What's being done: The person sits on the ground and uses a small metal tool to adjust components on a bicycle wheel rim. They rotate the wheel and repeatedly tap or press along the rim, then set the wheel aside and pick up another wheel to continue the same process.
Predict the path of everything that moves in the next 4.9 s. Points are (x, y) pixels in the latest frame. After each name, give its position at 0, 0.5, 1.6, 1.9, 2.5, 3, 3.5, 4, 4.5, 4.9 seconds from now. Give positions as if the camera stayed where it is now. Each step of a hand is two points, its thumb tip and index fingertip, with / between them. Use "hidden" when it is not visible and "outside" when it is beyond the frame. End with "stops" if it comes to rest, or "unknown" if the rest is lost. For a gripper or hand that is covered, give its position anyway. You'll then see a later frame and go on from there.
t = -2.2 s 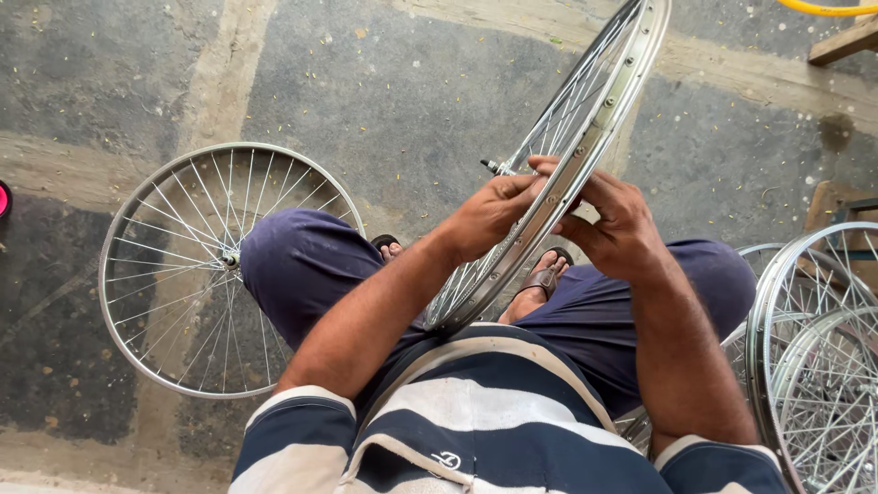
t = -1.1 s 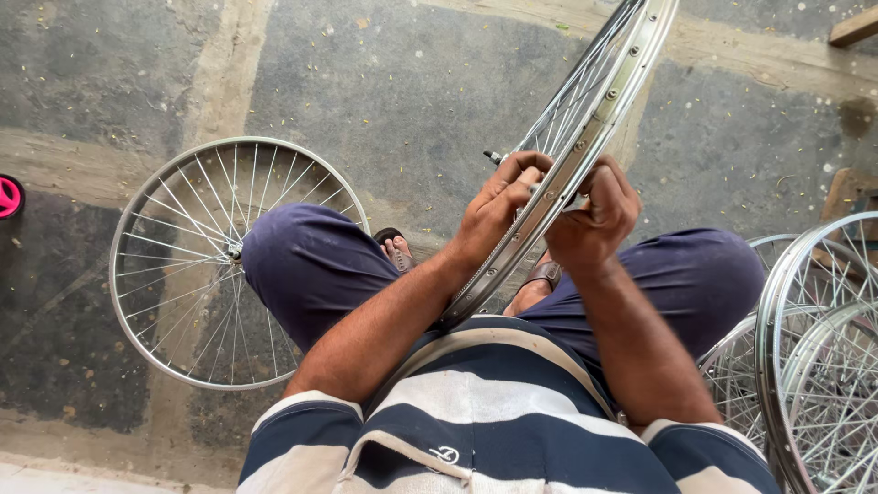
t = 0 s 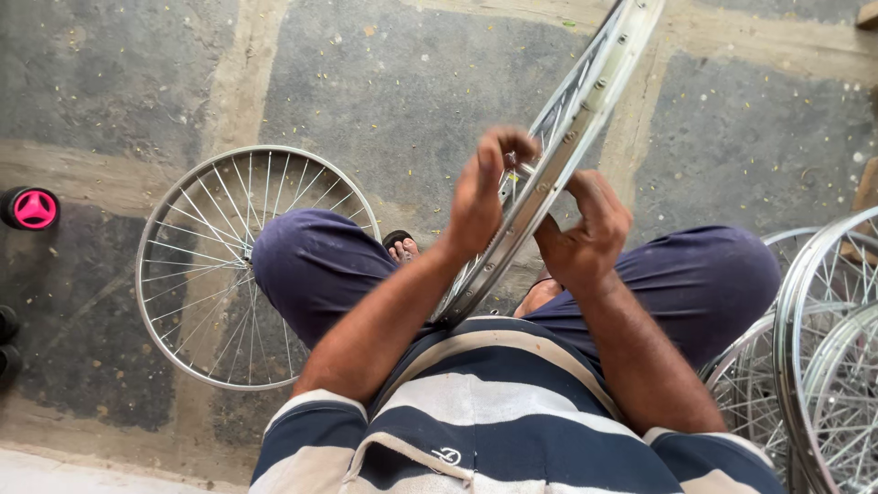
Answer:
silver spoked bicycle wheel: (560, 148) (553, 133) (527, 142) (527, 144) (542, 143) (531, 144) (542, 128) stops
small metal spoke wrench: (527, 172) hidden hidden hidden hidden hidden hidden hidden hidden (549, 200)
left hand: (487, 149)/(535, 142) (516, 248)/(521, 144) (513, 235)/(495, 148) (511, 241)/(492, 157) (510, 240)/(476, 145) (526, 254)/(472, 154) (530, 258)/(472, 151) (533, 262)/(482, 153) stops
right hand: (530, 198)/(546, 173) (557, 181)/(581, 149) (520, 173)/(530, 157) (541, 161)/(527, 144) (521, 188)/(512, 146) (523, 205)/(527, 179) (500, 195)/(492, 168) (544, 209)/(538, 166) (531, 208)/(507, 175) (497, 173)/(540, 184)

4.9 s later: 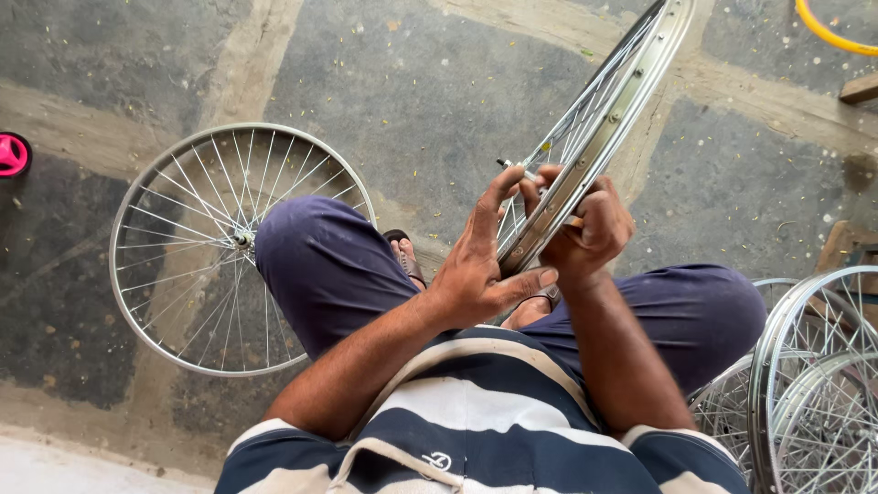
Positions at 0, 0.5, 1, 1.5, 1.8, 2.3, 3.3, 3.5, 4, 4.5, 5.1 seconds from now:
silver spoked bicycle wheel: (582, 151) (582, 152) (589, 150) (580, 148) (581, 153) (594, 156) (588, 167) (597, 166) (589, 163) (589, 162) (585, 171)
small metal spoke wrench: (571, 220) (551, 195) (533, 171) hidden hidden hidden (570, 172) (584, 170) hidden hidden hidden
left hand: (550, 279)/(510, 169) (553, 276)/(512, 167) (551, 276)/(513, 174) (543, 271)/(504, 166) (539, 273)/(527, 242) (510, 305)/(506, 281) (515, 306)/(502, 288) (517, 311)/(510, 286) (514, 309)/(499, 290) (512, 323)/(491, 297) (556, 185)/(581, 201)
right hand: (522, 185)/(564, 202) (538, 222)/(534, 181) (520, 185)/(536, 163) (522, 204)/(538, 177) (568, 198)/(554, 185) (588, 194)/(589, 169) (588, 200)/(603, 173) (589, 203)/(612, 184) (592, 199)/(587, 168) (557, 214)/(561, 169) (563, 228)/(580, 176)

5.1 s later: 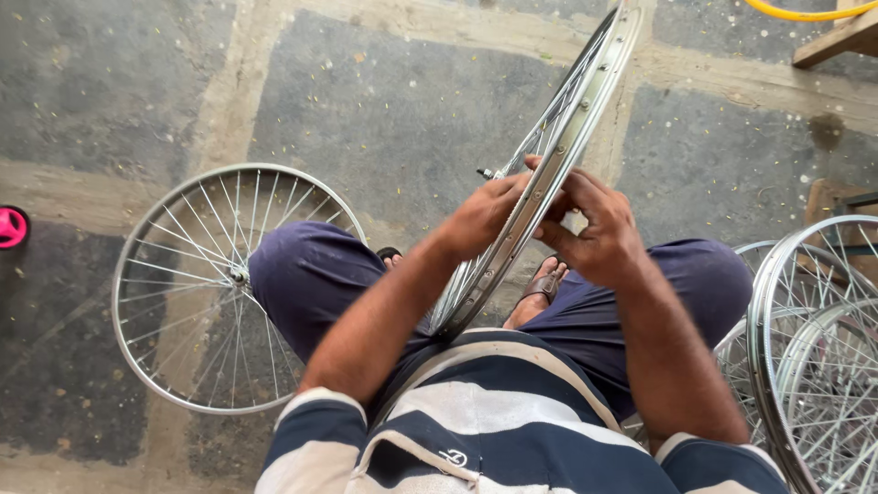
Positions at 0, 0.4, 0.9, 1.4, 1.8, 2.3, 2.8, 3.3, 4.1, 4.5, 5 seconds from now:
silver spoked bicycle wheel: (546, 165) (537, 157) (545, 181) (542, 181) (533, 176) (540, 187) (550, 169) (543, 171) (549, 173) (526, 179) (531, 186)
small metal spoke wrench: hidden hidden hidden hidden (549, 199) (564, 219) (550, 216) (511, 203) (548, 224) stops
left hand: (524, 182)/(551, 194) (509, 181)/(532, 184) (533, 227)/(539, 196) (511, 192)/(539, 195) (490, 179)/(507, 173) (524, 205)/(545, 199) (499, 209)/(520, 217) (498, 209)/(527, 194) (514, 192)/(536, 189) (508, 188)/(526, 199) (474, 175)/(532, 185)
right hand: (532, 221)/(540, 169) (520, 196)/(548, 217) (528, 209)/(546, 180) (543, 223)/(539, 171) (535, 185)/(553, 189) (537, 231)/(534, 165) (508, 197)/(537, 199) (531, 216)/(533, 195) (517, 195)/(548, 219) (524, 219)/(522, 175) (502, 201)/(539, 200)

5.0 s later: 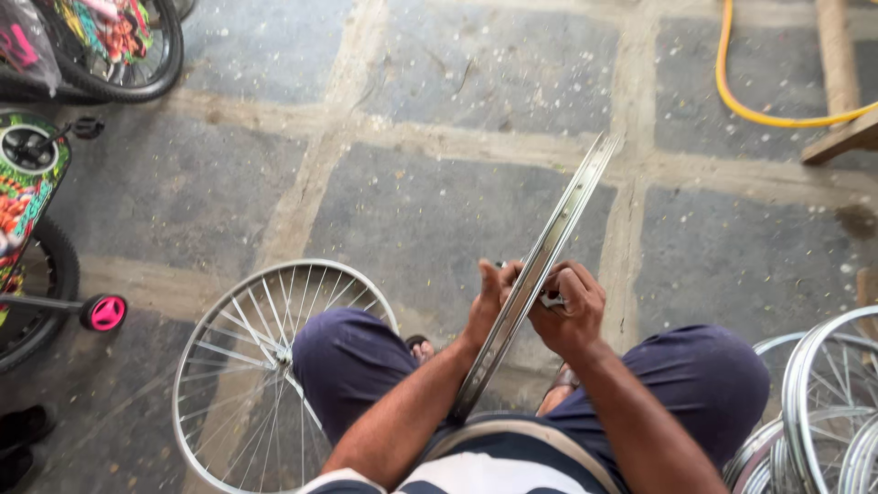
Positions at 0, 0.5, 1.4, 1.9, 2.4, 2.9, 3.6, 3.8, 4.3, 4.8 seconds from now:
silver spoked bicycle wheel: (535, 272) (525, 255) (536, 250) (531, 243) (535, 246) (537, 242) (535, 241) (530, 241) (524, 250) (537, 241)
left hand: (485, 263)/(539, 271) (529, 308)/(518, 212) (518, 339)/(502, 260) (517, 344)/(487, 260) (525, 344)/(477, 259) (519, 346)/(483, 260) (513, 349)/(473, 264) (514, 349)/(473, 265) (534, 286)/(517, 201) (512, 344)/(490, 260)
right hand: (510, 285)/(541, 283) (527, 302)/(526, 284) (530, 275)/(520, 251) (525, 274)/(525, 254) (514, 272)/(529, 248) (549, 285)/(520, 258) (495, 280)/(493, 260) (509, 285)/(501, 259) (539, 276)/(529, 256) (548, 276)/(525, 253)

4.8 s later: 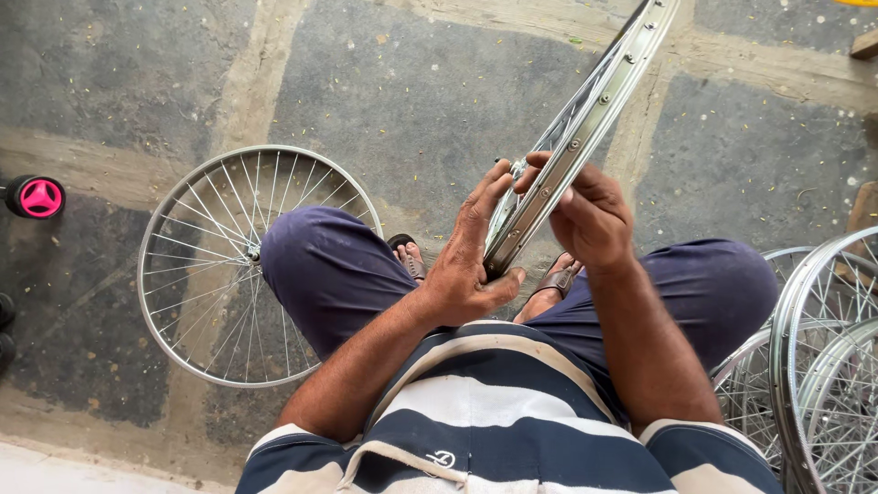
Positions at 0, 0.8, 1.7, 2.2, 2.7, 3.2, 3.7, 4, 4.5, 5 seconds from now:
silver spoked bicycle wheel: (562, 154) (560, 159) (547, 188) (561, 172) (553, 156) (553, 149) (553, 143) (553, 144) (551, 148) (548, 155)
left hand: (515, 274)/(502, 175) (534, 175)/(560, 202) (520, 198)/(549, 198) (516, 188)/(539, 188) (539, 180)/(543, 118) (514, 271)/(500, 175) (521, 276)/(491, 175) (523, 275)/(490, 180) (524, 278)/(474, 182) (519, 277)/(476, 187)
right hand: (569, 198)/(544, 167) (539, 230)/(544, 175) (540, 235)/(539, 191) (514, 199)/(550, 196) (556, 224)/(545, 193) (554, 203)/(555, 180) (521, 205)/(541, 161) (506, 198)/(548, 182) (504, 196)/(501, 171) (507, 191)/(536, 192)

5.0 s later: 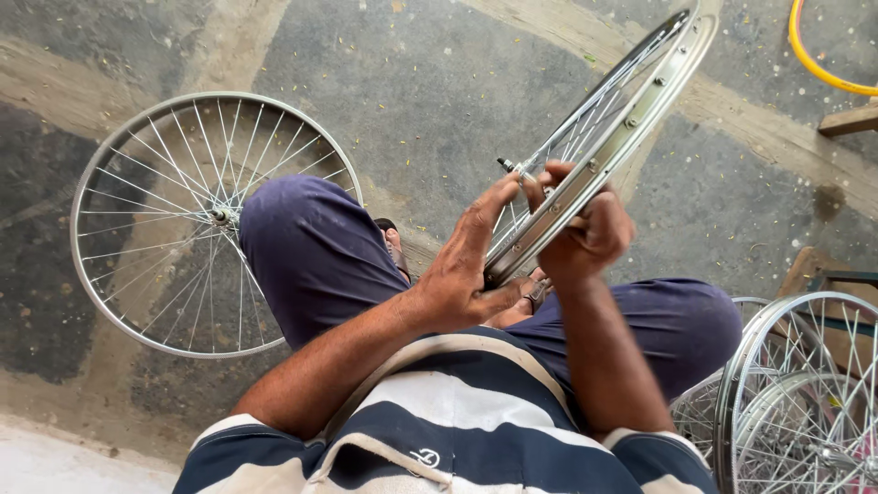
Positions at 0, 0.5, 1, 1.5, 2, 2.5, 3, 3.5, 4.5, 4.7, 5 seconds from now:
silver spoked bicycle wheel: (584, 162) (591, 157) (592, 151) (587, 155) (577, 156) (586, 162) (578, 168) (592, 172) (604, 172) stops
small metal spoke wrench: (573, 221) (551, 195) (529, 169) (566, 215) (578, 193) (586, 204) (594, 216) (604, 229) (601, 228) (589, 234) (569, 201)
left hand: (530, 280)/(509, 180) (533, 277)/(528, 183) (526, 284)/(531, 202) (523, 279)/(514, 191) (537, 258)/(541, 182) (509, 293)/(505, 245) (526, 191)/(562, 179) (536, 179)/(580, 189) (559, 196)/(584, 189) (546, 203)/(571, 202) (552, 196)/(585, 194)
right hand: (529, 190)/(559, 196) (540, 191)/(562, 162) (517, 182)/(533, 158) (524, 187)/(562, 207) (586, 202)/(588, 188) (582, 206)/(572, 160) (562, 208)/(585, 180) (557, 220)/(572, 185) (558, 203)/(586, 196) (549, 202)/(588, 217) (566, 236)/(585, 190)

